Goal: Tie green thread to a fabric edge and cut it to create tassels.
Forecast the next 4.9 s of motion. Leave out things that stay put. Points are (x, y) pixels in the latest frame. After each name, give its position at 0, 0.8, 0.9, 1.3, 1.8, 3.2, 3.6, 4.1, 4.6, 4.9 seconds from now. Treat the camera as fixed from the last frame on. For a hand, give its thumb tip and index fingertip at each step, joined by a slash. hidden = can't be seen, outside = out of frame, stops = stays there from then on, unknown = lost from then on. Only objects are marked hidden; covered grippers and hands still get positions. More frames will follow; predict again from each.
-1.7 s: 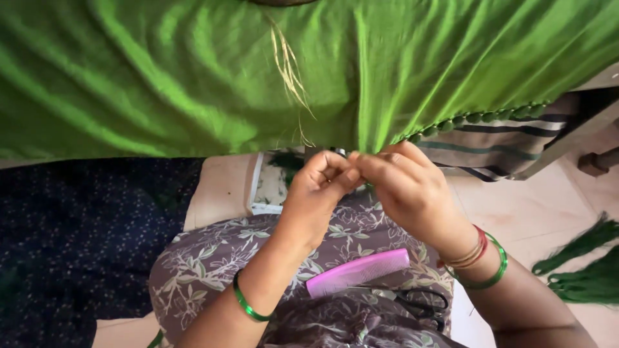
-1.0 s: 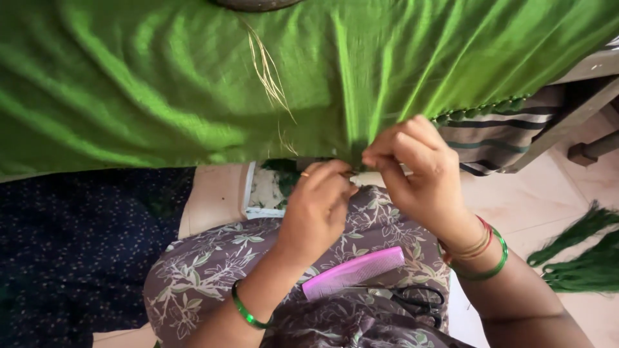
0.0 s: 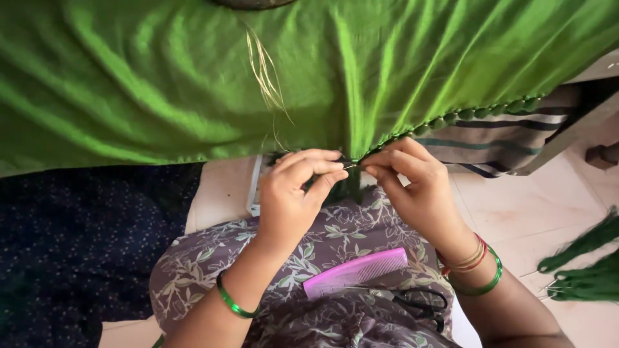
black-handled scissors: (401, 297) (401, 297) (401, 297) (401, 297) (401, 297) (401, 297) (399, 300) (436, 280) (424, 219) (454, 208)
small green thread bundle with needle: (353, 184) (349, 187) (348, 188) (346, 189) (351, 190) (347, 173) (343, 158) (346, 167) (341, 155) (343, 150)
left hand: (340, 172)/(336, 166) (361, 170)/(360, 163) (359, 169)/(357, 164) (345, 173)/(345, 173) (352, 177)/(351, 175) (344, 172)/(343, 171) (332, 146)/(333, 145) (330, 152)/(328, 152) (324, 153)/(322, 155) (344, 127)/(345, 117)
right hand: (373, 169)/(370, 163) (377, 170)/(372, 162) (373, 160)/(367, 152) (359, 174)/(347, 164) (369, 190)/(364, 170) (368, 238)/(367, 231) (436, 332)/(422, 304) (444, 315)/(438, 308) (431, 262)/(441, 254) (459, 252)/(474, 235)

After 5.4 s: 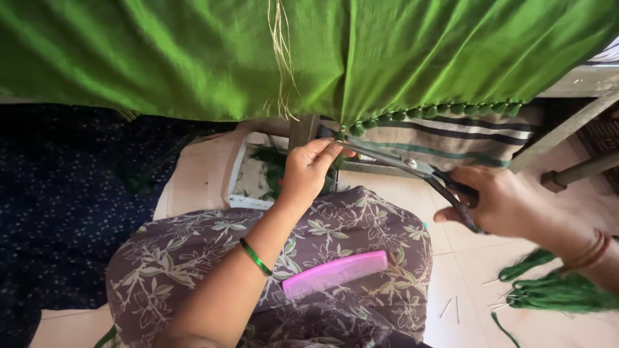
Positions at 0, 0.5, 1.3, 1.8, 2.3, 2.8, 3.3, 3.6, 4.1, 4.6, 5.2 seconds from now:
pink comb: (335, 273) (335, 273) (335, 273) (335, 273) (335, 273) (335, 273) (335, 273) (335, 273) (335, 273) (352, 221) (475, 206)
black-handled scissors: (426, 171) (402, 155) (359, 279) stops
small green thread bundle with needle: (339, 155) (338, 159) (306, 171) (359, 179) (458, 263) (413, 211) (400, 193) (378, 213) (364, 208) (321, 157) (374, 199)
left hand: (339, 146)/(348, 149) (338, 147)/(344, 150) (293, 158)/(304, 158) (342, 147)/(335, 122) (353, 131)/(337, 111) (413, 219)/(415, 196) (333, 222)/(331, 209) (371, 206)/(374, 196) (366, 203)/(365, 199) (323, 158)/(327, 154) (428, 213)/(425, 209)
right hand: (433, 219)/(453, 186) (411, 206)/(433, 170) (342, 238)/(335, 219) (369, 200)/(368, 197) (464, 276)/(463, 277) (438, 223)/(429, 211) (422, 180)/(416, 171) (397, 201)/(384, 195) (386, 195)/(392, 182) (380, 236)/(377, 223) (468, 241)/(471, 239)

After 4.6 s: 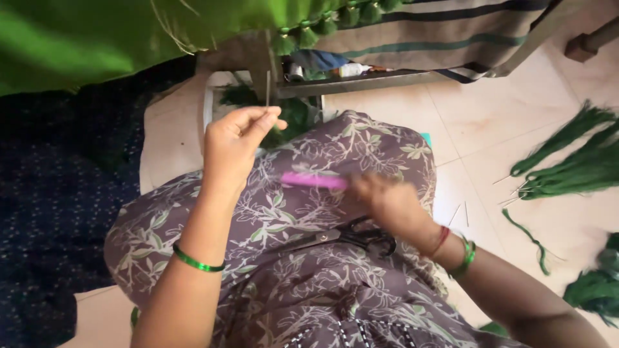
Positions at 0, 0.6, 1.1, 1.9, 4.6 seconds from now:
pink comb: (329, 182) (466, 143) (410, 168) (407, 158) (329, 256)
small green thread bundle with needle: (270, 116) (349, 153) (397, 175) (392, 173) (337, 172)
left hand: (271, 117)/(277, 111) (417, 156)/(413, 152) (385, 186)/(392, 183) (376, 182)/(381, 180) unknown
right hand: (366, 191)/(360, 178) (467, 179)/(471, 176) (426, 200)/(432, 193) (434, 190)/(434, 177) (356, 168)/(355, 159)

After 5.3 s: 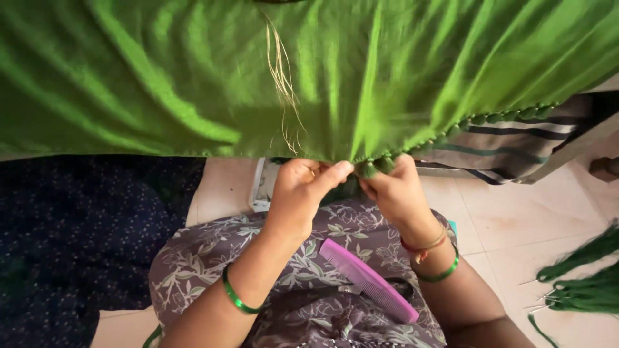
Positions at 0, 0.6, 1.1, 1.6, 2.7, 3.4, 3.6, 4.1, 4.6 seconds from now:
small green thread bundle with needle: hidden hidden hidden (337, 182) (353, 181) (348, 179) (352, 183) (354, 176) (359, 166)
green fabric with tassels: (309, 79) (302, 83) (294, 74) (297, 76) (311, 84) (306, 84) (306, 83) (309, 87) (301, 86)
left hand: (344, 168)/(348, 167) (351, 172)/(356, 169) (345, 168)/(351, 177) (338, 151)/(346, 171) (341, 162)/(338, 196) (342, 160)/(345, 185) (348, 162)/(359, 173) (345, 159)/(360, 166) (349, 175)/(346, 168)
right hand: (360, 168)/(357, 172) (370, 168)/(374, 170) (401, 168)/(405, 163) (352, 163)/(357, 162) (390, 140)/(390, 144) (368, 158)/(389, 146) (374, 163)/(385, 164) (393, 139)/(395, 139) (405, 162)/(409, 161)

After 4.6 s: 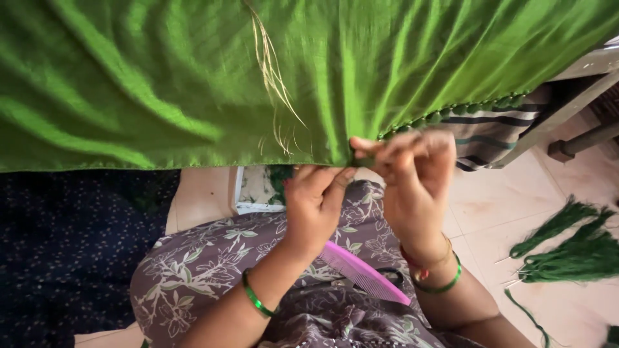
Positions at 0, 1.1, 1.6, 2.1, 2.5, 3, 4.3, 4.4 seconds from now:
small green thread bundle with needle: (362, 160) (341, 179) (344, 174) (346, 169) (348, 166) (348, 169) (352, 165) (351, 164)
green fabric with tassels: (300, 82) (298, 76) (298, 71) (294, 76) (296, 70) (294, 78) (298, 85) (299, 84)
left hand: (351, 170)/(348, 163) (325, 159)/(332, 162) (342, 168)/(336, 163) (350, 167)/(357, 165) (347, 158)/(352, 157) (344, 159)/(351, 160) (344, 155)/(354, 156) (344, 154)/(353, 157)
right hand: (408, 154)/(412, 153) (348, 163)/(339, 174) (350, 148)/(337, 147) (357, 168)/(342, 183) (347, 133)/(354, 119) (364, 203)/(360, 201) (358, 216)/(354, 180) (342, 212)/(347, 177)

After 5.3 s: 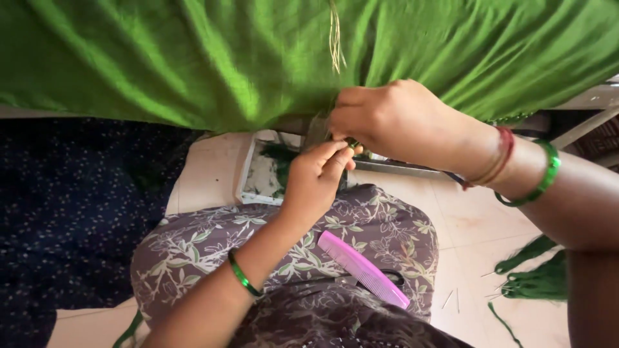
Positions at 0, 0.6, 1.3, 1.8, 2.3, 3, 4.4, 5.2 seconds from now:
small green thread bundle with needle: (351, 146) (354, 160) (351, 171) (352, 169) (353, 167) (351, 162) (356, 174) (353, 171)
green fabric with tassels: (324, 58) (326, 72) (328, 73) (332, 67) (332, 69) (335, 69) (336, 75) (332, 74)
left hand: (349, 153)/(353, 150) (350, 163)/(351, 160) (346, 165)/(348, 161) (353, 160)/(356, 153) (347, 165)/(349, 157) (352, 160)/(346, 153) (361, 163)/(355, 162) (348, 157)/(345, 154)
right hand: (349, 140)/(343, 131) (363, 169)/(365, 146) (383, 184)/(375, 178) (363, 150)/(354, 139) (388, 165)/(378, 163) (371, 153)/(359, 136) (364, 154)/(369, 156) (367, 165)/(358, 149)

